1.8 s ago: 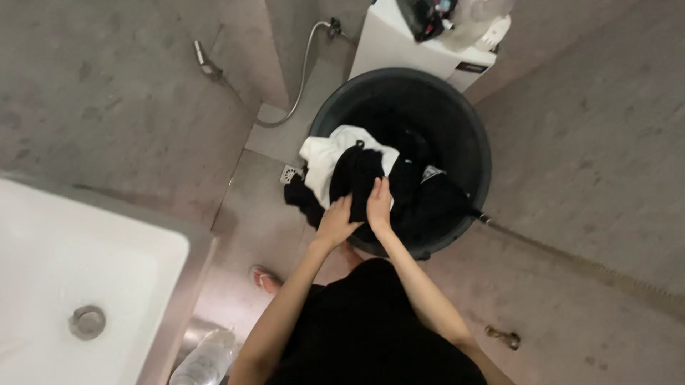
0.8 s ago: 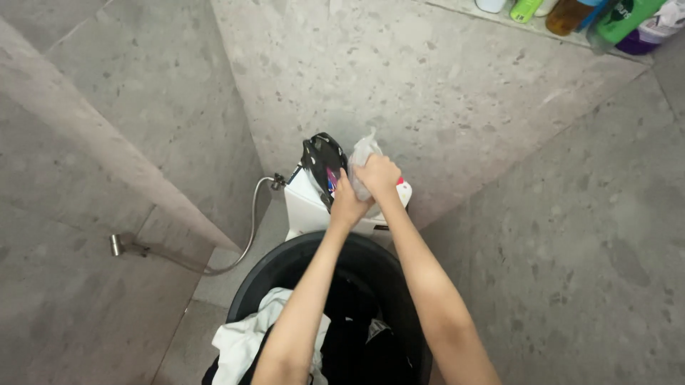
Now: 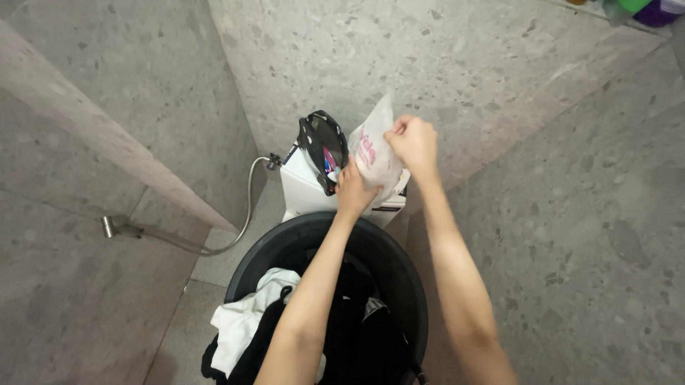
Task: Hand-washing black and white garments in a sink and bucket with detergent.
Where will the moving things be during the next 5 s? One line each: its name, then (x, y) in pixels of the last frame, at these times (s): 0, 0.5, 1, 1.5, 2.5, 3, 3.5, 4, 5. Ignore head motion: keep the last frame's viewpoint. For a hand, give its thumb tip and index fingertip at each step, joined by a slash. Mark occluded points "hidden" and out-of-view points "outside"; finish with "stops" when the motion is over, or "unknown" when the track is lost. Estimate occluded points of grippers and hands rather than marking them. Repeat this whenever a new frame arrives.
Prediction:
clear detergent bag with pink lettering: (376, 148) (373, 189) outside outside outside outside outside outside outside
left hand: (383, 189)/(350, 153) (383, 234)/(324, 190) (204, 379)/(239, 356) outside outside outside unknown
right hand: (388, 134)/(395, 132) (399, 178)/(406, 182) outside outside outside outside outside outside outside

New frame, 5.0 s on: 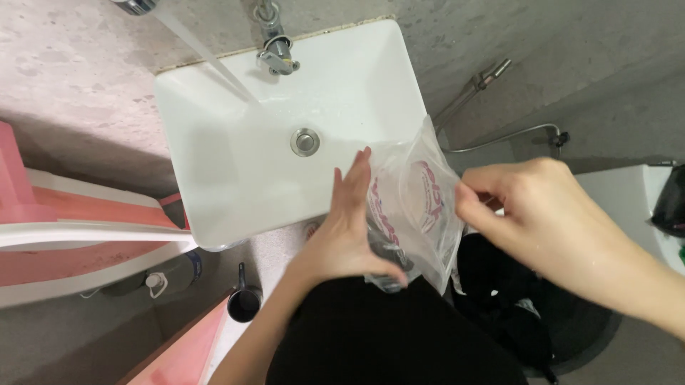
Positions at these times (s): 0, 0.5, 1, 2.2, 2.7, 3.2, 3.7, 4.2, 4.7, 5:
clear detergent bag with pink lettering: (410, 209) (420, 222) (424, 231) (343, 219) (298, 230) (288, 211) (246, 226) (243, 228) (244, 228) (254, 233)
small clear plastic scoop: hidden hidden hidden hidden (316, 192) (312, 170) (346, 99) (321, 94) (308, 99) (324, 109)
left hand: (404, 284)/(365, 159) (399, 233)/(382, 166) (394, 206)/(381, 169) (319, 251)/(291, 208) (285, 262)/(246, 238) (284, 253)/(238, 228) (264, 261)/(205, 242) (260, 262)/(200, 242) (258, 270)/(202, 246) (260, 269)/(207, 248)
right hand: (463, 201)/(472, 206) (485, 243)/(505, 240) (499, 238)/(502, 227) (367, 218)/(364, 192) (333, 196)/(324, 196) (342, 148)/(334, 149) (369, 90)/(368, 91) (338, 88)/(343, 90) (331, 87)/(331, 91) (355, 100)/(349, 102)

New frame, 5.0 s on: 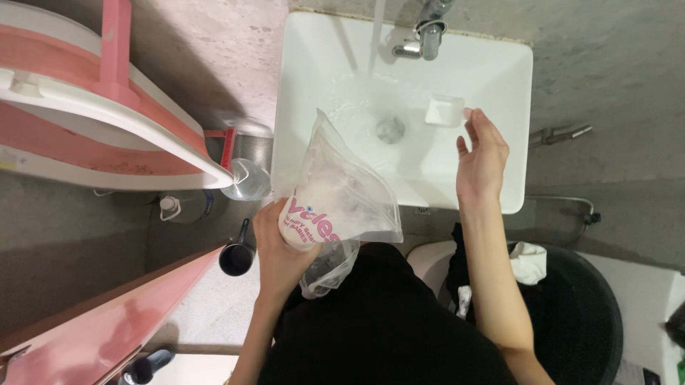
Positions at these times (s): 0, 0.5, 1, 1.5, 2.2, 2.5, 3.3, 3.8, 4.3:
clear detergent bag with pink lettering: (334, 203) (317, 213) (333, 227) (406, 263) (502, 358) outside outside outside outside
small clear plastic scoop: (444, 111) (444, 128) (456, 176) (497, 292) outside outside outside outside outside
left hand: (324, 239)/(289, 201) (310, 246)/(275, 201) (319, 253)/(289, 203) (356, 273)/(350, 222) (422, 330)/(446, 298) (448, 358)/(476, 327) (478, 378)/(513, 363) outside/(517, 376) outside/(528, 375)
right hand: (482, 115)/(472, 113) (467, 131)/(467, 137) (496, 196)/(484, 194) (529, 343)/(514, 330) outside outside outside outside outside

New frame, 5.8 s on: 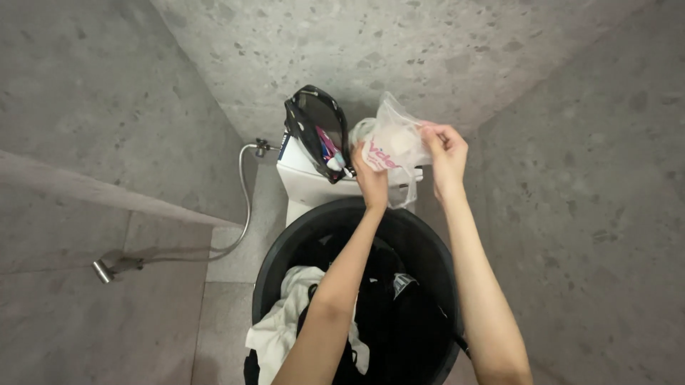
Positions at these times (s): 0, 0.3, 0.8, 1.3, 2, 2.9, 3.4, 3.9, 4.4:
clear detergent bag with pink lettering: (394, 144) (376, 140) (378, 140) (377, 160) (377, 160) (377, 160) (377, 160) (377, 160) hidden
small clear plastic scoop: (402, 140) (381, 129) (393, 121) (435, 49) outside hidden hidden hidden hidden
black strappy garment: (308, 321) (308, 321) (308, 321) (308, 321) (308, 321) (308, 321) (339, 340) outside outside
left hand: (384, 161)/(361, 142) (385, 160)/(345, 139) (386, 162)/(354, 135) (417, 75)/(395, 53) outside (304, 307)/(303, 300) (310, 341)/(302, 333) outside outside
right hand: (427, 131)/(423, 130) (402, 121)/(397, 122) (417, 120)/(412, 120) (463, 66)/(457, 68) outside (388, 317)/(387, 316) (359, 338)/(362, 333) (371, 361)/(366, 335) outside

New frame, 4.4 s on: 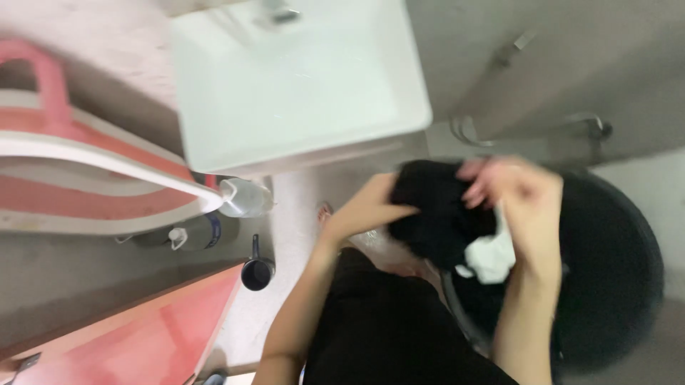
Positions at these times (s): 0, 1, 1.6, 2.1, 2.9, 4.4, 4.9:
black strappy garment: (441, 212) (170, 154) (167, 105) (144, 110) (168, 105) (292, 59) (314, 83)
left hand: (417, 214)/(426, 183) (155, 153)/(168, 138) (125, 97)/(152, 82) (96, 109)/(129, 91) (127, 97)/(153, 84) (236, 60)/(237, 41) (311, 111)/(296, 90)
right hand: (480, 172)/(466, 162) (305, 126)/(306, 93) (267, 26)/outside (325, 74)/(337, 38) (330, 103)/(335, 82) (342, 35)/(337, 25) (321, 100)/(325, 80)

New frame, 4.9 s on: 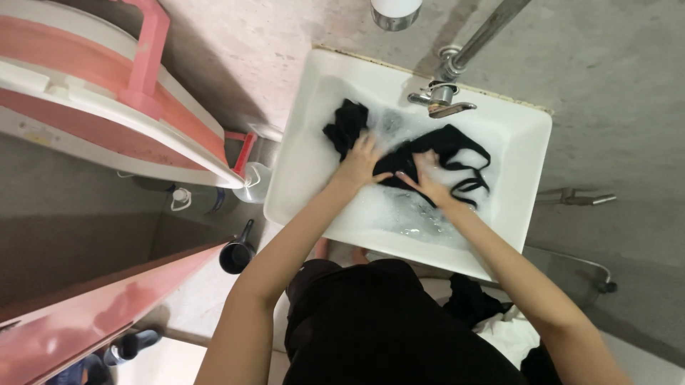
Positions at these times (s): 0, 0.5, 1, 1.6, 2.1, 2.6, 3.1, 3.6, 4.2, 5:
black strappy garment: (407, 155) (406, 149) (398, 139) (403, 153) (406, 155) (407, 156) (393, 153) (389, 162) (391, 162) (456, 183)
left hand: (389, 176)/(384, 147) (384, 154)/(396, 137) (390, 177)/(391, 145) (385, 175)/(388, 149) (409, 163)/(406, 142) (411, 138)/(398, 138) (414, 145)/(405, 147) (430, 173)/(425, 160) (457, 175)/(444, 167) (484, 146)/(449, 157)
right hand: (402, 168)/(415, 150) (429, 160)/(433, 158) (418, 197)/(414, 154) (428, 170)/(432, 155) (461, 164)/(465, 172) (472, 151)/(468, 156) (430, 165)/(437, 166) (442, 168)/(448, 161) (458, 166)/(461, 159) (502, 181)/(514, 186)

